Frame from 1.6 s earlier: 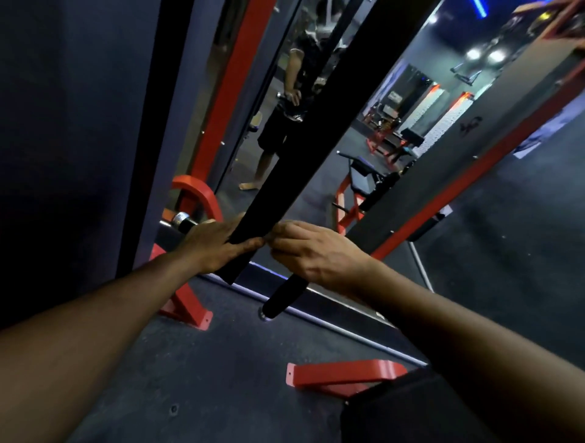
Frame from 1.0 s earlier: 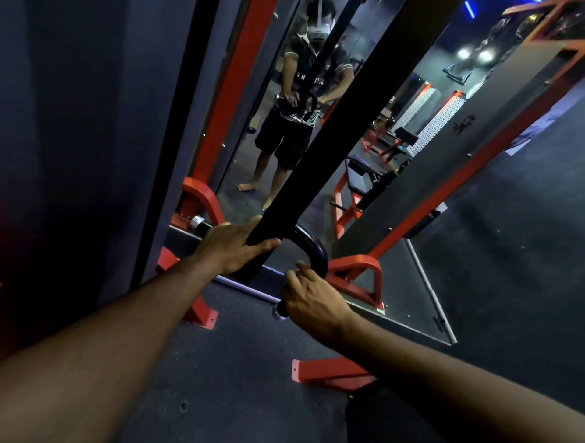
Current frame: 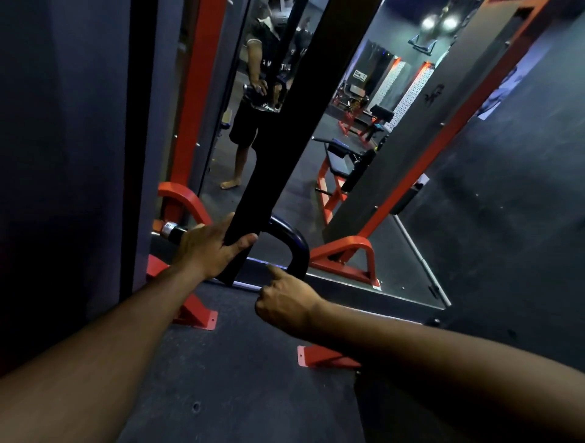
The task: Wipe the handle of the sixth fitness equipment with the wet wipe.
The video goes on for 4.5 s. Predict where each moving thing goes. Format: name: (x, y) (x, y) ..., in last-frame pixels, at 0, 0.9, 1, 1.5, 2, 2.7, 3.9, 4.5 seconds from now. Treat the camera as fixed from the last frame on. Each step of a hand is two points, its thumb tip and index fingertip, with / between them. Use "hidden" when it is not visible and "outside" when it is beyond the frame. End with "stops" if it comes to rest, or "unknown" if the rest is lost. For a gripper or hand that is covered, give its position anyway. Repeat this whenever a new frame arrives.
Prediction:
crumpled grey wet wipe: hidden (305, 318) (314, 296) (289, 288) (265, 280) (272, 302) (280, 228) (273, 246)
left hand: (257, 239)/(245, 214) (252, 232)/(227, 229) (251, 232)/(221, 235) (252, 223)/(216, 241) (252, 225)/(216, 242) (248, 226)/(214, 244) (253, 222)/(221, 240) (252, 222)/(219, 241)
right hand: (270, 303)/(273, 310) (305, 300)/(304, 308) (317, 281)/(314, 291) (280, 271)/(276, 276) (269, 270)/(258, 270) (275, 285)/(269, 293) (280, 227)/(270, 231) (285, 236)/(275, 232)

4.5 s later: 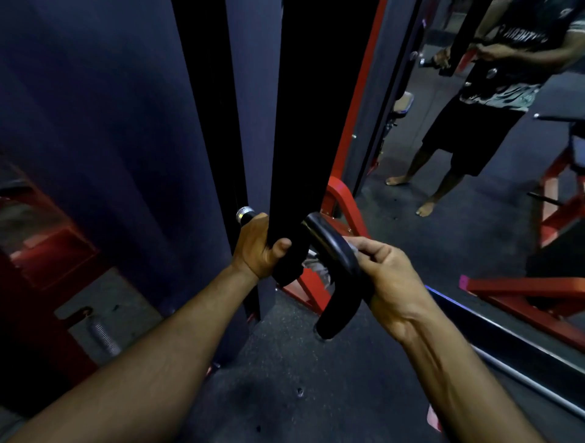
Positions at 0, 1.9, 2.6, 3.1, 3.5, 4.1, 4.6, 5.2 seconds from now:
crumpled grey wet wipe: (318, 263) (322, 252) (327, 300) (335, 301) (320, 313) (361, 230) (375, 297) (314, 340)
left hand: (289, 226)/(276, 240) (298, 222)/(290, 234) (297, 223)/(282, 237) (299, 223)/(286, 241) (296, 225)/(284, 236) (299, 222)/(284, 236) (299, 224)/(302, 209) (293, 235)/(303, 212)
right hand: (340, 254)/(327, 246) (334, 218)/(319, 252) (343, 270)/(320, 286) (351, 261)/(335, 287) (327, 304)/(315, 317) (379, 220)/(352, 222) (367, 308)/(379, 288) (325, 341)/(308, 319)

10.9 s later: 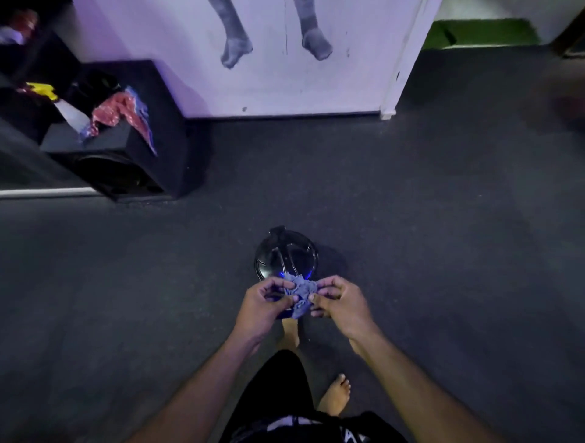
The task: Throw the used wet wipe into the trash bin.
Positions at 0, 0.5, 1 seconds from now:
crumpled grey wet wipe: (300, 294) (299, 262) (298, 266)
left hand: (295, 303)/(292, 291) (293, 269)/(292, 261) (294, 270)/(293, 264)
right hand: (313, 300)/(316, 292) (305, 265)/(306, 259) (305, 267)/(305, 263)

